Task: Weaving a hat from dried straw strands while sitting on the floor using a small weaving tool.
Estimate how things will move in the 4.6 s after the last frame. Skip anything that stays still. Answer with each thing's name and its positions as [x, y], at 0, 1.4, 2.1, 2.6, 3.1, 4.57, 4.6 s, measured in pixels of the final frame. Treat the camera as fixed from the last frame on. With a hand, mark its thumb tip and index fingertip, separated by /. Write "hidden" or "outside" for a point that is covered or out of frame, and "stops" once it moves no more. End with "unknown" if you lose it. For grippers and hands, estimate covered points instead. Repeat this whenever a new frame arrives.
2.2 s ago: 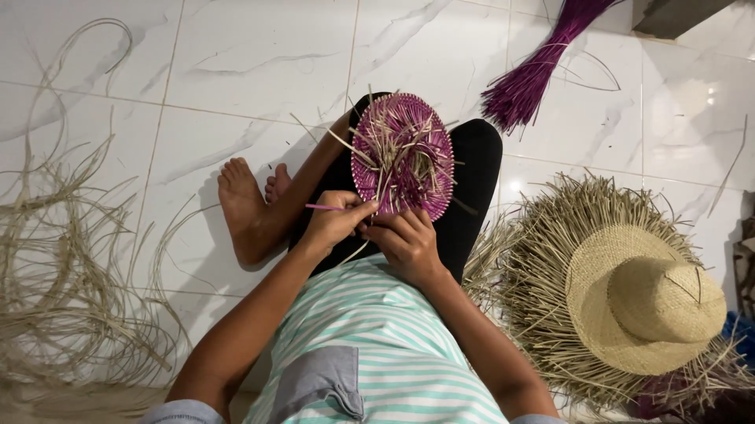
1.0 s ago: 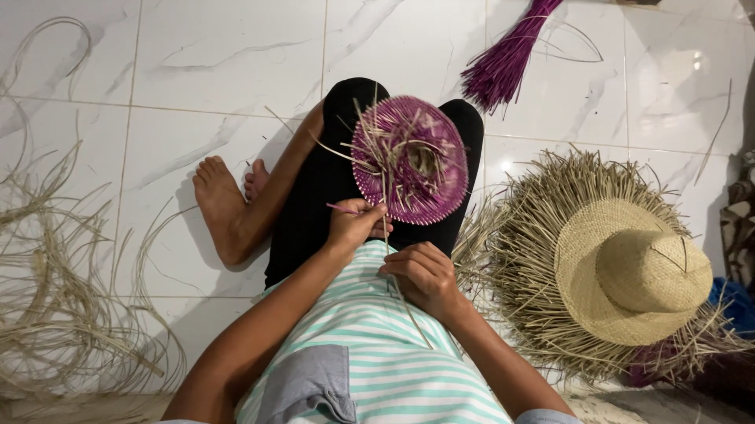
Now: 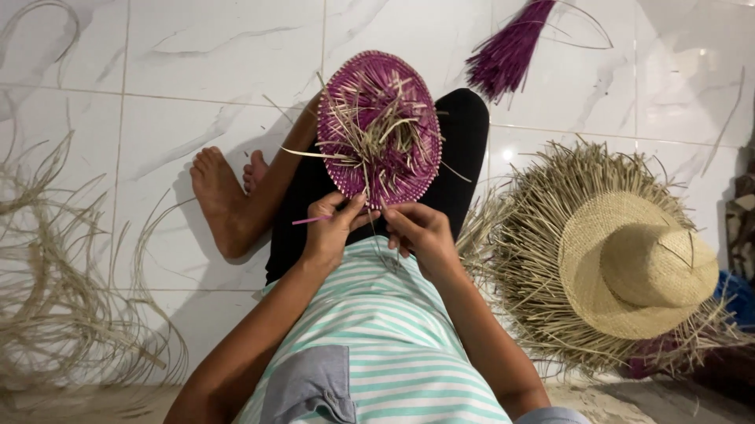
thin beige straw strand: [385, 250] [375, 255] [372, 258] [372, 259] [375, 258] [367, 233] [368, 233]
right hand: [390, 213]/[389, 210] [364, 205]/[365, 201] [363, 193]/[371, 204] [366, 193]/[374, 203] [359, 193]/[372, 201] [388, 236]/[377, 209] [387, 232]/[368, 208]

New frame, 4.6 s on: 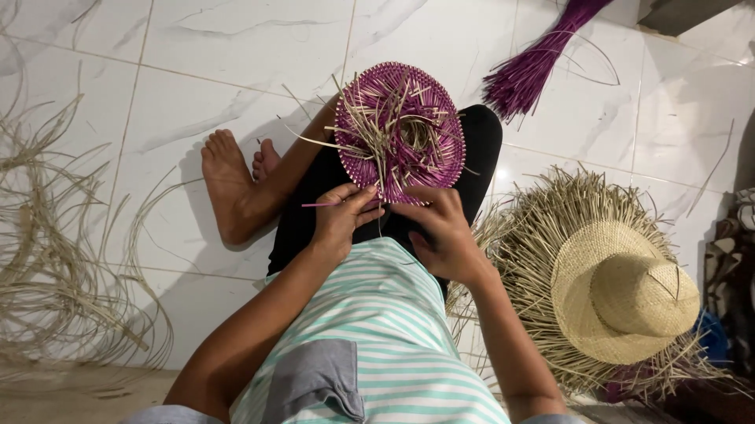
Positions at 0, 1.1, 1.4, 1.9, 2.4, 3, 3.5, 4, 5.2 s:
thin beige straw strand: [381, 230] [412, 227] [381, 226] [375, 232] [376, 233] [376, 234] [377, 231] [378, 229] hidden
right hand: [409, 230]/[394, 204] [473, 233]/[466, 230] [403, 203]/[399, 207] [390, 201]/[387, 205] [391, 203]/[387, 207] [391, 204]/[387, 209] [394, 203]/[385, 206] [391, 203]/[385, 204] [387, 198]/[380, 199]

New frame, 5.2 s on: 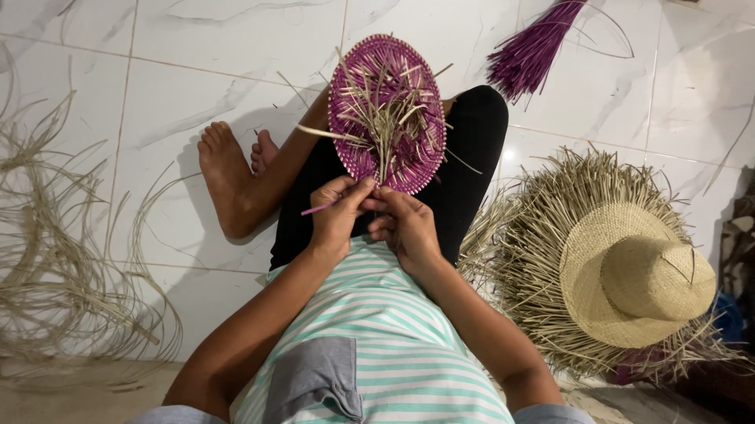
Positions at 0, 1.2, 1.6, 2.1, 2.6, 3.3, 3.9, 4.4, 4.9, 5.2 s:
thin purple weaving stick: [319, 208] [289, 163] [297, 171] [299, 175] [300, 177] stops
left hand: [373, 179]/[370, 183] [341, 175]/[336, 171] stops
right hand: [385, 191]/[378, 192] [399, 189]/[403, 187] stops

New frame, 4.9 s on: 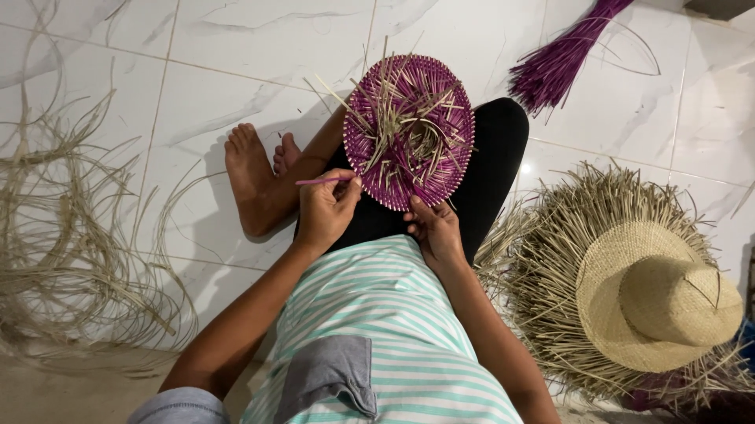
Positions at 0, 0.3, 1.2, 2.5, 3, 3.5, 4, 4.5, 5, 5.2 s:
small purple woven hat: [409, 133] [408, 133] [410, 134] [419, 140] [427, 156] [431, 153] [429, 155] [431, 153] [432, 160] [432, 161]
thin purple weaving stick: [323, 181] [325, 186] [324, 181] hidden hidden hidden [338, 195] stops
left hand: [360, 182]/[359, 181] [359, 183]/[359, 179] [361, 182]/[362, 181] [368, 194]/[368, 194] [375, 203]/[375, 202] [376, 197]/[376, 201] stops
right hand: [413, 199]/[418, 201] [415, 198]/[420, 201] [414, 199]/[421, 203] [379, 192]/[380, 196] [384, 200]/[392, 199] [379, 198]/[395, 198] [391, 186]/[397, 186] [388, 196]/[388, 192] [380, 197]/[391, 198] [379, 198]/[391, 201]

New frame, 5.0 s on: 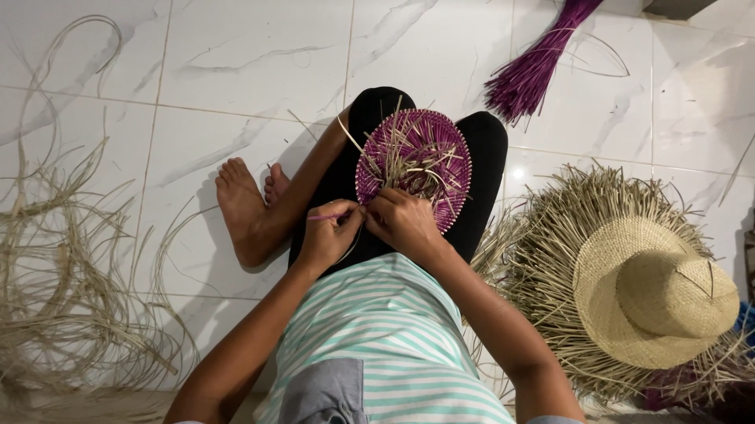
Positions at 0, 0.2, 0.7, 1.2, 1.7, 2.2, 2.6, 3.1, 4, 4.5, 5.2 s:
small purple woven hat: [413, 174] [413, 175] [413, 174] [413, 176] [414, 175] [410, 181] [413, 182] [407, 196] [409, 200] [415, 201] [412, 206]
thin purple weaving stick: [329, 217] [328, 214] [327, 207] [324, 202] [323, 198] [316, 192] [339, 191] [336, 145] [352, 157] [357, 158] [352, 153]
thin beige straw strand: [353, 244] [353, 243] [375, 205] [403, 164] [402, 157] [388, 147] [390, 148] [385, 133] [386, 129] [393, 123] [394, 124]
left hand: [363, 211]/[367, 216] [361, 212]/[366, 218] [360, 211]/[368, 214] [359, 210]/[366, 214] [362, 209]/[366, 215] [354, 206]/[359, 213] [374, 217]/[367, 209] [354, 190]/[357, 189] [359, 204]/[355, 188] stops
right hand: [366, 213]/[377, 213] [366, 215]/[377, 216] [400, 176]/[406, 180] [463, 106]/[469, 113] [446, 88]/[453, 96] [422, 74]/[426, 79] [410, 61]/[416, 66] [375, 186]/[378, 182] [373, 183]/[377, 182] [365, 189]/[372, 186] [381, 182]/[381, 176]

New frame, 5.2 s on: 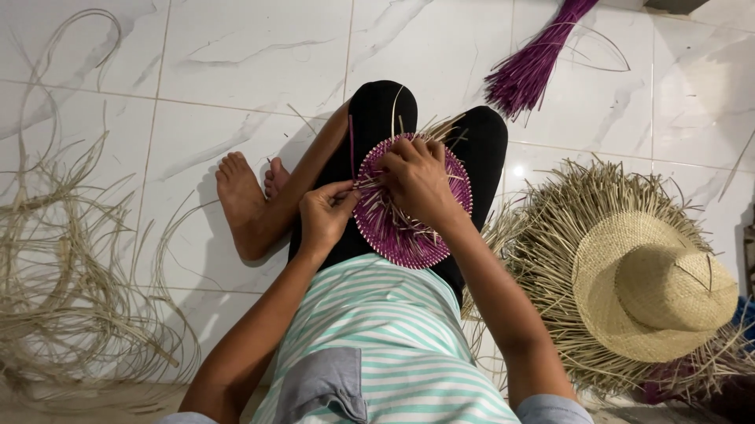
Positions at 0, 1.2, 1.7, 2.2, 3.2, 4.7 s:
small purple woven hat: [412, 200] [406, 206] [376, 213] [383, 222] [379, 229] [385, 227]
thin purple weaving stick: [352, 147] [340, 125] [323, 134] [340, 142] [368, 141] [356, 135]
thin beige straw strand: [394, 118] [404, 123] [373, 135] hidden hidden hidden
left hand: [356, 193]/[352, 182] [350, 191]/[346, 172] [328, 192]/[322, 174] [336, 192]/[333, 174] [347, 187]/[349, 174] [351, 183]/[355, 180]
right hand: [381, 176]/[381, 170] outside unknown

